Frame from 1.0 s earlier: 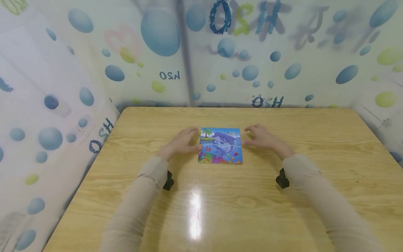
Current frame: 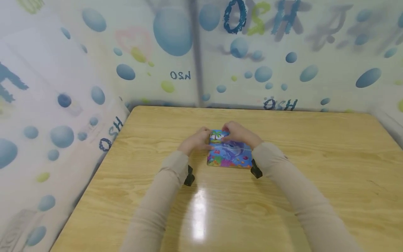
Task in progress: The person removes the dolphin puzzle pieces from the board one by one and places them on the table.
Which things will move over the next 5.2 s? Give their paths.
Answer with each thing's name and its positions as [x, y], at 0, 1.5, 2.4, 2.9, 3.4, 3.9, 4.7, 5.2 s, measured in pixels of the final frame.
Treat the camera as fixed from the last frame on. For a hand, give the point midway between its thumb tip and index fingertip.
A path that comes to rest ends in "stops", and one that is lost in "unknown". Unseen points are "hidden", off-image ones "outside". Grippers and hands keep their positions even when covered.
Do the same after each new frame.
palm tree corner puzzle piece: [216, 136] [217, 134] [247, 133] [264, 137] [260, 137] stops
right hand: [218, 136] [213, 135] [243, 130] [260, 135] [258, 135] [257, 130] [227, 136] [225, 137]

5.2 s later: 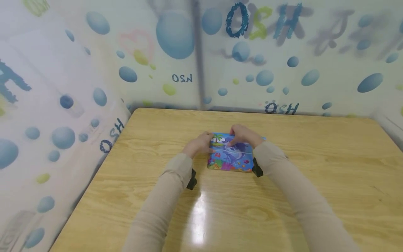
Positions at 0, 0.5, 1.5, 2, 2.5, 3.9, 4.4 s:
dolphin back and sky puzzle piece: [229, 138] [230, 137] [233, 136] [245, 133] [267, 135] [278, 143] [281, 144]
right hand: [226, 140] [225, 141] [232, 135] [246, 131] [270, 132] [279, 137] [263, 135]

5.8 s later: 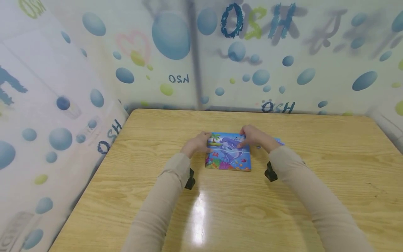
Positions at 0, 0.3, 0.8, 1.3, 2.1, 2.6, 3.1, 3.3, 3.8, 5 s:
dolphin head corner puzzle piece: [241, 139] [241, 137] [243, 137] [249, 137] [265, 139] [276, 140] [287, 141] [290, 141] [293, 142] [293, 144]
right hand: [235, 140] [236, 138] [241, 135] [248, 134] [265, 135] [275, 136] [285, 136] [288, 137] [292, 138] unknown

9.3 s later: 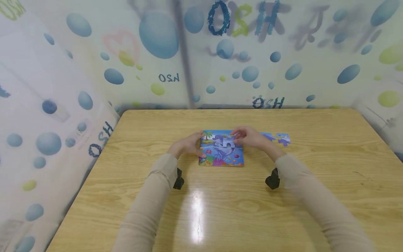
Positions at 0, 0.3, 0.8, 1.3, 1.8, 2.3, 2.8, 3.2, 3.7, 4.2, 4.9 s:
blue sea edge puzzle piece: [228, 142] [237, 142] [250, 143] [252, 148] [251, 149] stops
right hand: [229, 139] [238, 138] [251, 139] [254, 145] [253, 146] [252, 145] [240, 139] [230, 139] [223, 139] [217, 140] [216, 143]

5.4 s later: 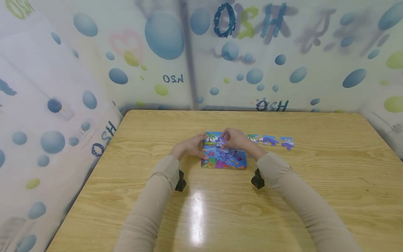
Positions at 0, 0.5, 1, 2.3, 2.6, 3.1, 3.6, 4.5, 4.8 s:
dolphin body puzzle piece: [222, 145] [222, 143] [226, 144] [252, 144] [258, 145] [262, 148] [265, 150] [272, 153] [274, 154]
right hand: [217, 143] [218, 142] [225, 142] [248, 143] [254, 143] [258, 145] [262, 145] [269, 147] [270, 149]

